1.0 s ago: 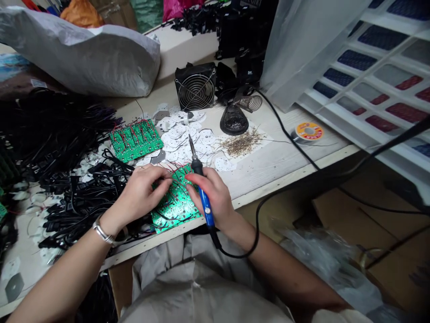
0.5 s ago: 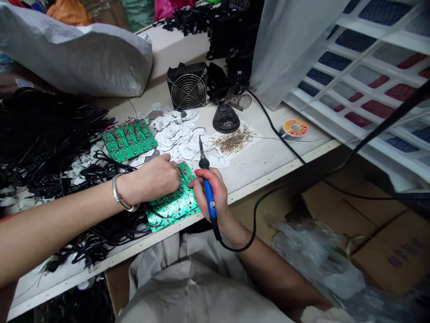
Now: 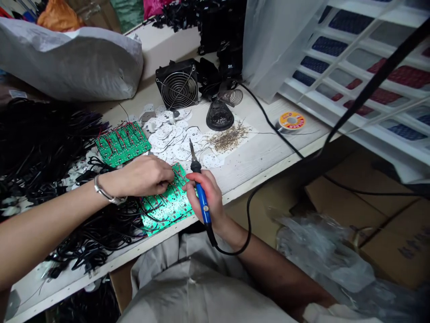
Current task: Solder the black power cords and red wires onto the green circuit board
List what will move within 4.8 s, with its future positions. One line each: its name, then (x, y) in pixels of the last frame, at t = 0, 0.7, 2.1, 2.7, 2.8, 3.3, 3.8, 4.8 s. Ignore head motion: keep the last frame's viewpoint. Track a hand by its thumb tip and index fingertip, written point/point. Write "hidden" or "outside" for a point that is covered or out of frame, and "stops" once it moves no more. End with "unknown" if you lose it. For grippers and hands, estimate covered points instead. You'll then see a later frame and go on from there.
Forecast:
blue soldering iron: (202, 199) (192, 204) (223, 232) (211, 227) (211, 228) (209, 229) (219, 232) (218, 225)
left hand: (168, 183)/(165, 185) (167, 173)/(168, 170) (160, 183)/(160, 189) stops
right hand: (191, 184)/(185, 179) (184, 191)/(174, 187) (190, 202)/(189, 205) (183, 200)/(185, 205) (183, 200)/(184, 204) (182, 203)/(181, 206) (189, 201)/(186, 202) (188, 197)/(186, 200)

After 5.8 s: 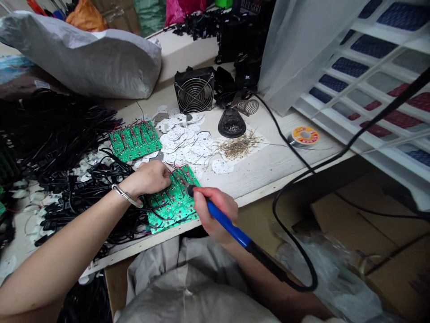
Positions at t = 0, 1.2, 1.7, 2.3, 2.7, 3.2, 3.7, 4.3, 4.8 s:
blue soldering iron: (224, 221) (227, 213) (225, 209) (225, 209) (227, 212) (222, 222) (205, 225) (201, 233) (193, 232)
thin red wire: hidden hidden hidden hidden hidden (170, 194) (177, 205) (172, 212) (170, 211)
left hand: (167, 180)/(162, 186) (168, 183)/(163, 185) (168, 183)/(163, 187) (98, 135)/(102, 134) (44, 100)/(50, 105) (170, 200)/(172, 200) (171, 208)/(175, 210) (166, 213)/(170, 216) (163, 212)/(168, 213)
right hand: (197, 193)/(193, 193) (207, 190)/(208, 182) (208, 189)/(208, 182) (206, 187)/(208, 181) (206, 189)/(207, 182) (204, 200)/(198, 194) (182, 205)/(179, 202) (177, 214)/(172, 213) (175, 212)/(169, 211)

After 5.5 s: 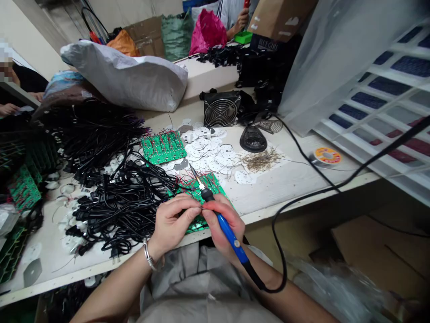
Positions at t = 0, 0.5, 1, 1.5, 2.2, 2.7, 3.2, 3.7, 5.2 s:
blue soldering iron: (226, 230) (221, 225) (226, 228) (227, 222) (301, 286) (293, 271) (271, 260) (273, 260) (291, 262)
thin red wire: (201, 207) (195, 197) (200, 199) (208, 199) (210, 205) (206, 200) stops
left hand: (200, 208)/(203, 210) (191, 200)/(193, 201) (197, 197)/(197, 203) (210, 198)/(204, 207) (207, 206)/(208, 211) (202, 198)/(202, 203) stops
right hand: (203, 209)/(200, 208) (199, 202)/(195, 200) (206, 204)/(202, 201) (210, 201)/(207, 200) (256, 241)/(255, 236) (247, 227)/(245, 231) (236, 220)/(233, 224) (237, 222)/(235, 225) (249, 219)/(247, 223)

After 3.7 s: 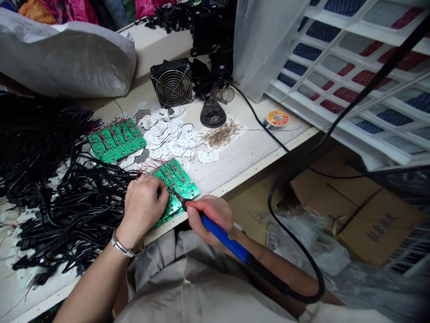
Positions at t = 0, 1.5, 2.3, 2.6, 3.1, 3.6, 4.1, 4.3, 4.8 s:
blue soldering iron: (223, 236) (238, 234) (232, 235) (229, 237) (242, 234) (220, 208) stops
left hand: (164, 187)/(163, 193) (164, 188)/(165, 194) (166, 193)/(167, 198) (165, 193)/(167, 198) (166, 192)/(167, 198) (166, 193)/(167, 198) (165, 194)/(167, 198) (166, 193)/(168, 197) (83, 161)/(84, 164)
right hand: (190, 208)/(189, 212) (202, 202)/(199, 206) (199, 206)/(196, 211) (198, 208)/(194, 212) (207, 203)/(203, 201) (201, 191)/(202, 182) stops

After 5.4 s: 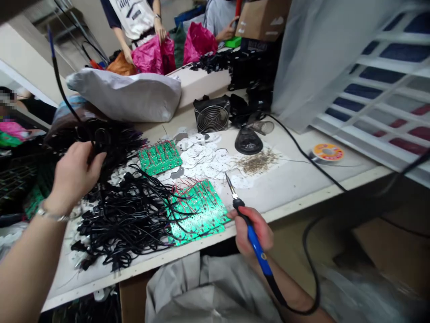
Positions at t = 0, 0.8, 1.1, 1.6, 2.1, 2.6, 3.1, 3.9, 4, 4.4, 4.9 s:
blue soldering iron: (255, 242) (277, 245) (257, 259) (261, 276) (245, 268) outside (301, 318) (293, 317) (291, 318) (318, 321) (318, 320)
black power cord: (86, 135) (177, 217) (174, 227) (166, 224) (167, 219) (167, 212) stops
left hand: (106, 153)/(100, 149) (227, 222)/(228, 223) (223, 231)/(227, 233) (205, 246)/(209, 251) (207, 239)/(209, 241) (205, 223)/(204, 229) stops
right hand: (235, 217)/(237, 211) (257, 218)/(254, 210) (231, 229)/(227, 225) (225, 253)/(221, 246) (218, 241)/(217, 238) (263, 268)/(255, 267) (250, 262)/(244, 262) (246, 264)/(240, 264) (246, 266)/(239, 264) (259, 259)/(253, 257) (259, 260)/(253, 257)

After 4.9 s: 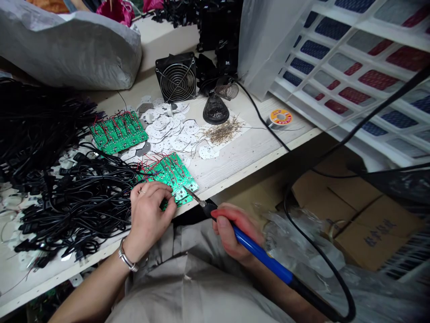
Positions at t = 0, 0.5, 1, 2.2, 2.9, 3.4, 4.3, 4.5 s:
blue soldering iron: (257, 251) (256, 252) (259, 259) (258, 251) (220, 194) (222, 196) stops
black power cord: (128, 191) (127, 191) (129, 191) (129, 190) (130, 191) (132, 191) (137, 197) (137, 197)
black power cord: hidden hidden hidden hidden hidden hidden (41, 130) (17, 118)
left hand: (170, 197)/(172, 202) (171, 196)/(173, 200) (173, 199)/(174, 205) (173, 199)/(174, 206) (173, 199)/(174, 206) (172, 199)/(174, 204) (55, 140)/(50, 136) (28, 128)/(25, 125)
right hand: (217, 217)/(212, 216) (217, 219)/(212, 218) (218, 225)/(211, 225) (220, 218)/(215, 216) (208, 179)/(207, 172) stops

